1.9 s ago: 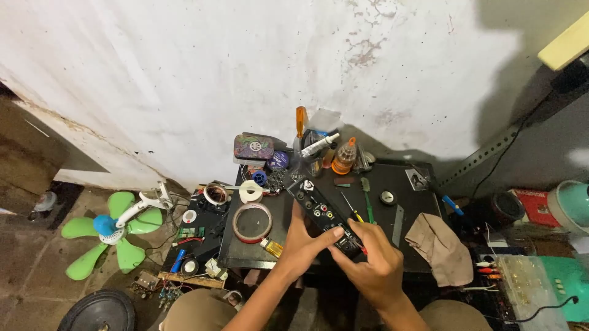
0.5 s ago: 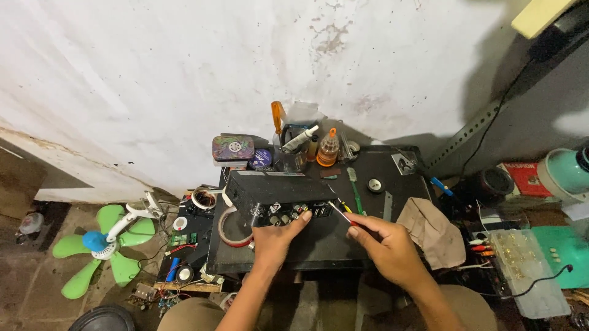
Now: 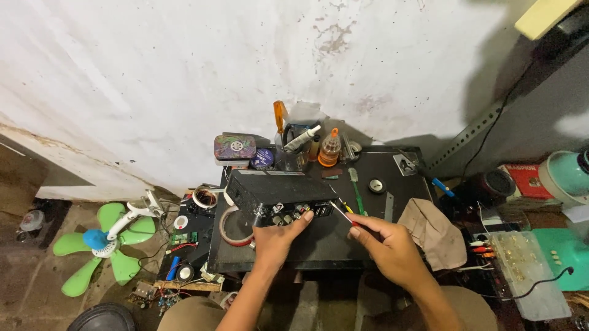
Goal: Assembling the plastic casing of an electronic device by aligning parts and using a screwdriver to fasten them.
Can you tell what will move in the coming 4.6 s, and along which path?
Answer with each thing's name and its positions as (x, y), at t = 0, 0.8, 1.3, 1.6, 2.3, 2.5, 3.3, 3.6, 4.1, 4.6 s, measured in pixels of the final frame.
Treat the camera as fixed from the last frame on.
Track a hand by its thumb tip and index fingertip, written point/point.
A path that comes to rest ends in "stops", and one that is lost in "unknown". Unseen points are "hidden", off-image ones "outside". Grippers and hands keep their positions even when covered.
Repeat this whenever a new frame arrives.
device base with green circuit board: (287, 211) (293, 213) (287, 201) stops
red-handled screwdriver: (344, 216) (342, 223) (340, 227) (343, 234) (375, 218) (385, 222) stops
yellow and black screwdriver: (343, 203) (343, 203) (343, 203) (343, 203) (343, 203) (343, 203) (352, 215) (352, 236) (351, 237) (356, 244)
left hand: (311, 213)/(303, 211) (314, 228)/(256, 187) (320, 219)/(261, 184) (318, 219)/(262, 181) (311, 219)/(264, 180) (301, 219)/(264, 188) (307, 227)/(264, 190) (313, 213)/(258, 184) (315, 214)/(258, 185) (320, 219)/(273, 181)
right hand: (353, 231)/(346, 216) (350, 237)/(346, 225) (347, 239)/(342, 223) (347, 239)/(344, 229) (375, 221)/(376, 214) (385, 231)/(391, 229) (356, 225)/(352, 218) (361, 241)/(350, 245) (360, 242)/(347, 243) (353, 236)/(344, 242)

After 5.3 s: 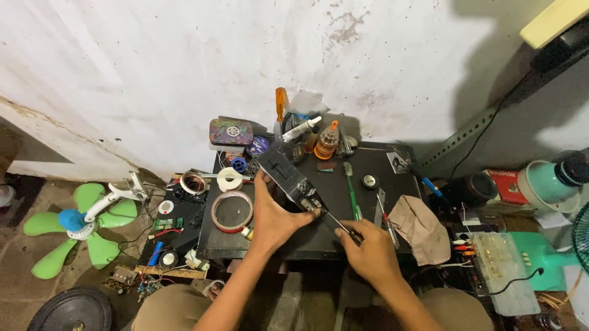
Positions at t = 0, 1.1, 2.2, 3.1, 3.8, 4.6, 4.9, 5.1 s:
black plastic casing cover: (286, 176) (288, 175) (290, 176) (287, 174) (287, 174) (292, 178) stops
yellow and black screwdriver: (347, 231) (346, 224) (347, 225) (351, 227) (346, 224) (350, 210) stops
left hand: (318, 209)/(273, 166) (321, 207)/(267, 168) (323, 209)/(274, 166) (319, 205)/(264, 167) (320, 205)/(265, 168) (327, 218)/(272, 171) stops
right hand: (339, 232)/(341, 221) (341, 230)/(348, 224) (342, 228)/(354, 231) (338, 229)/(350, 218) (341, 225)/(344, 224) (336, 211)/(333, 218) stops

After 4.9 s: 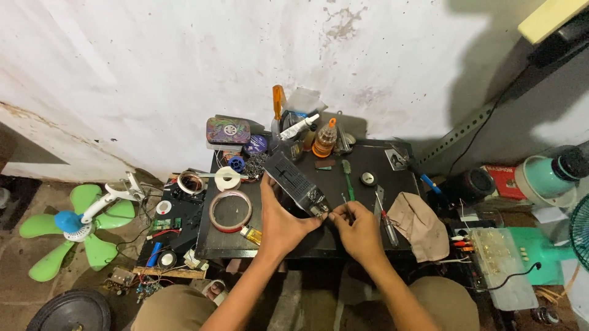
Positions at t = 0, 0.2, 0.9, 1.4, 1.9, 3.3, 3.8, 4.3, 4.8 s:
yellow and black screwdriver: (348, 208) (348, 208) (343, 208) (342, 216) (345, 212) (346, 216) (359, 227) (352, 217) (354, 225)
right hand: (332, 216)/(333, 217) (334, 213)/(332, 218) (332, 219)/(335, 215) (334, 216)/(335, 216) (338, 216)/(340, 216) (353, 219)/(343, 212) (351, 228)/(348, 212) (356, 226)/(353, 214) (350, 228)/(350, 209)

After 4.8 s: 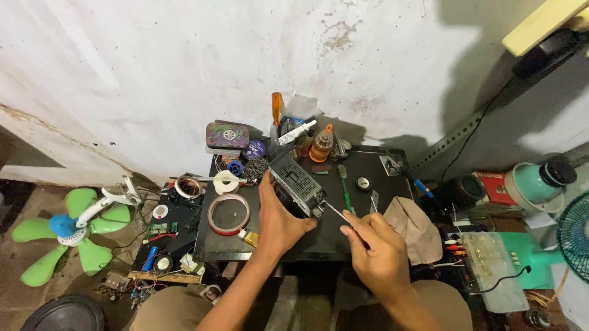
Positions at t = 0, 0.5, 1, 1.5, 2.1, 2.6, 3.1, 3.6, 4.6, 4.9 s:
yellow and black screwdriver: (350, 226) (351, 225) (351, 225) (353, 228) (350, 226) (355, 229) (346, 221) (343, 220) (363, 210) (362, 206)
right hand: (346, 229)/(346, 211) (347, 227)/(349, 215) (344, 228)/(349, 220) (340, 231)/(352, 228) (350, 228)/(351, 231) (343, 232)/(352, 226) (352, 225)/(351, 232) (347, 223)/(344, 231) (340, 208)/(333, 213) (336, 207)/(333, 211)

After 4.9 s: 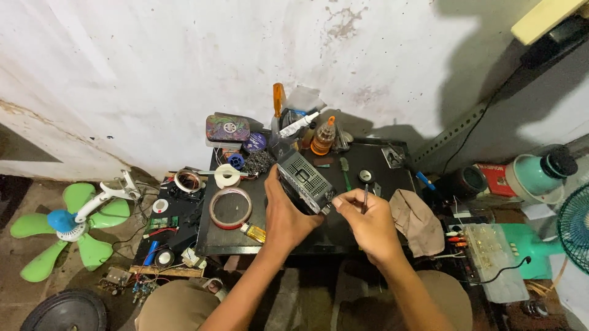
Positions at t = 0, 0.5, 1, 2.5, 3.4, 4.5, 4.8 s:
device base with green circuit board: (301, 186) (301, 186) (301, 186) (301, 187) (279, 204) (305, 201) (304, 201)
black plastic casing cover: (306, 177) (306, 178) (306, 177) (305, 179) (294, 184) (316, 184) (314, 185)
yellow and black screwdriver: (365, 199) (346, 211) (357, 207) (356, 209) (346, 208) hidden hidden
left hand: (322, 218)/(278, 163) (323, 216)/(278, 163) (322, 217)/(279, 164) (322, 216)/(276, 164) (280, 178)/(289, 174) (300, 189)/(303, 173) (311, 198)/(305, 176)
right hand: (339, 200)/(336, 204) (336, 204)/(337, 203) (337, 204)/(338, 203) (346, 201)/(350, 200) (345, 215)/(341, 205) (324, 224)/(338, 184) (331, 226)/(332, 188)

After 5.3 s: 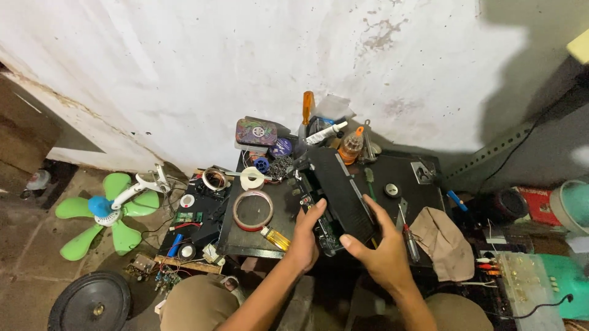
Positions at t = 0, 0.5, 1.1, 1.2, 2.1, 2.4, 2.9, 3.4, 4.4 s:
black plastic casing cover: (341, 194) (362, 188) (397, 183) (397, 185) (406, 187) (409, 184) (382, 197) (366, 201) (351, 198)
left hand: (324, 201)/(326, 191) (309, 207)/(313, 197) (303, 208)/(309, 199) (306, 212)/(312, 204) (289, 218)/(297, 213) (293, 220)/(299, 212) (291, 220)/(299, 211) (303, 208)/(293, 194) (316, 207)/(295, 198)
right hand: (344, 236)/(363, 196) (373, 226)/(379, 193) (445, 226)/(407, 196) (444, 228)/(408, 194) (458, 232)/(417, 194) (467, 221)/(424, 192) (421, 233)/(389, 203) (391, 235)/(378, 202) (340, 242)/(378, 206)

